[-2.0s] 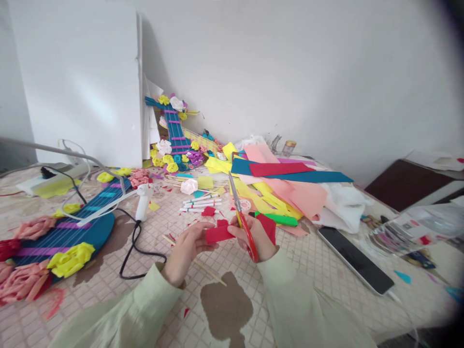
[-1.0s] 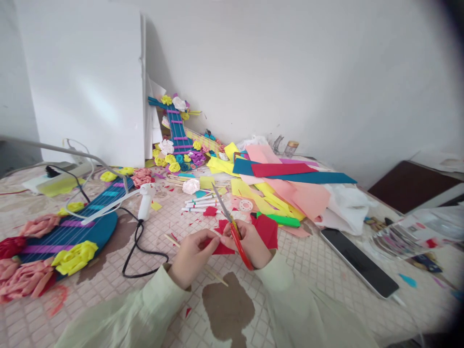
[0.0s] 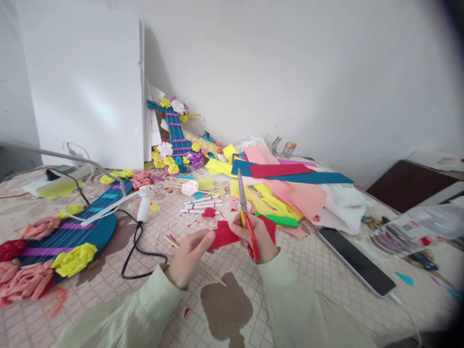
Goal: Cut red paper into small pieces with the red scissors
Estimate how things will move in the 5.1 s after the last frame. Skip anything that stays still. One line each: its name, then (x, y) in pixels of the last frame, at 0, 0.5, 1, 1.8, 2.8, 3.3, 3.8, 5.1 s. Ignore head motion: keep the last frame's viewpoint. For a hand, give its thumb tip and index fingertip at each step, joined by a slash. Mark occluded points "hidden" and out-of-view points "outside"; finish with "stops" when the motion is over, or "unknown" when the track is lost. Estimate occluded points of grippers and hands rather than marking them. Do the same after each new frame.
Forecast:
red and yellow handled scissors: (245, 213) (245, 214) (234, 223) (234, 224) (234, 221) (234, 221) hidden (234, 219)
small red paper piece: (224, 235) (216, 220) (217, 179) (224, 189) stops
left hand: (216, 232)/(216, 248) (212, 221)/(211, 231) (215, 180)/(213, 190) (223, 188)/(223, 196) (226, 190)/(226, 198) stops
right hand: (229, 229)/(236, 224) (232, 220)/(234, 225) (222, 238)/(226, 236) (221, 237)/(228, 235) (221, 234)/(229, 235) (221, 232)/(231, 236) unknown

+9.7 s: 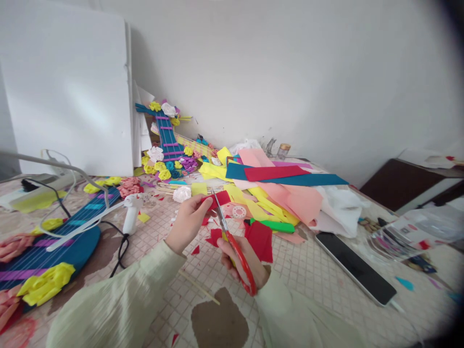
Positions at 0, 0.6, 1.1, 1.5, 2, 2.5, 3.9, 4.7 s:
red and yellow handled scissors: hidden (226, 230) (227, 230) (228, 229) (260, 217) (263, 216) (262, 219) (231, 227)
small red paper piece: (217, 199) (216, 200) (214, 200) (209, 202) (229, 225) (232, 222) (226, 225) (208, 189)
left hand: (217, 198)/(215, 206) (214, 196)/(213, 207) (214, 196)/(212, 208) (211, 196)/(210, 206) (233, 217)/(222, 233) (229, 227)/(237, 220) (230, 221)/(226, 230) (209, 192)/(209, 197)

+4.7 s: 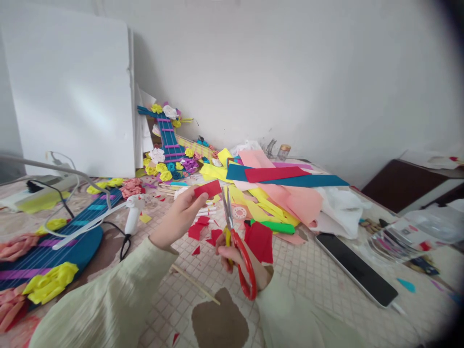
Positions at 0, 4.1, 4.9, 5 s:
small red paper piece: (208, 190) (215, 203) stops
left hand: (209, 194)/(209, 198) (214, 199)/(215, 211) stops
right hand: (219, 246)/(220, 245) (227, 229)/(222, 226) (218, 240)/(224, 268) (218, 240)/(224, 269)

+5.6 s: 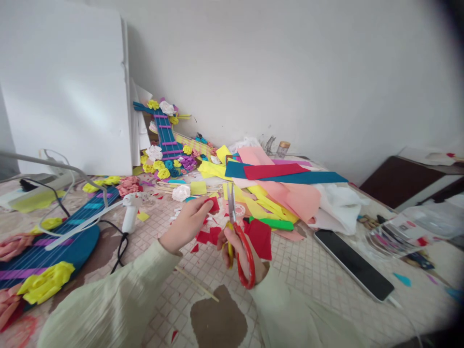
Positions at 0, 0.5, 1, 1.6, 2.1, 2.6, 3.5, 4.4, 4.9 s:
red and yellow handled scissors: (233, 223) (252, 216) (240, 208) (241, 209) (231, 217) (216, 226) stops
small red paper piece: (213, 205) (227, 226) (208, 221) (217, 221) (203, 198) stops
left hand: (215, 201)/(215, 215) (230, 226)/(226, 246) (209, 220)/(208, 237) (221, 222)/(221, 238) (199, 199)/(201, 217) stops
right hand: (225, 228)/(221, 241) (230, 227)/(234, 227) (215, 223)/(219, 220) (221, 218)/(223, 225) (211, 236)/(215, 231) (201, 251)/(205, 243) (204, 249)/(206, 247) (203, 247)/(209, 249) (202, 246)/(212, 249)

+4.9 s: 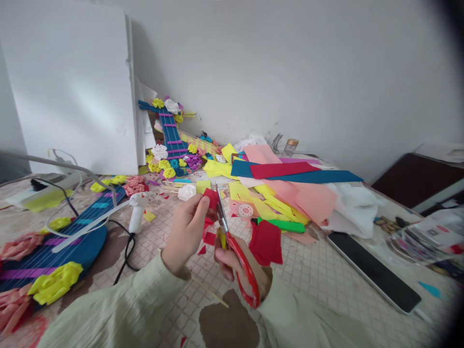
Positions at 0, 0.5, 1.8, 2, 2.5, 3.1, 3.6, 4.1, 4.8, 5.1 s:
red and yellow handled scissors: (225, 228) (225, 228) (225, 228) (224, 228) (239, 220) (272, 213) (274, 211) (250, 212) (228, 225) (227, 225)
small red paper piece: (211, 198) (211, 198) (210, 201) (209, 200) (214, 203) (236, 227) (237, 220) (225, 208) (213, 200) (212, 200)
left hand: (209, 199)/(211, 215) (208, 198)/(210, 213) (209, 197)/(209, 215) (209, 197)/(209, 214) (214, 201)/(210, 220) (239, 218)/(226, 241) (234, 216)/(230, 225) (226, 209)/(222, 216) (217, 198)/(214, 204) (217, 199)/(213, 205)
right hand: (212, 250)/(222, 252) (214, 247)/(223, 254) (212, 246)/(226, 258) (212, 244)/(227, 261) (228, 228)/(225, 244) (239, 224)/(244, 219) (239, 220)/(244, 215) (230, 229)/(232, 227) (213, 254)/(216, 239) (213, 253)/(219, 243)

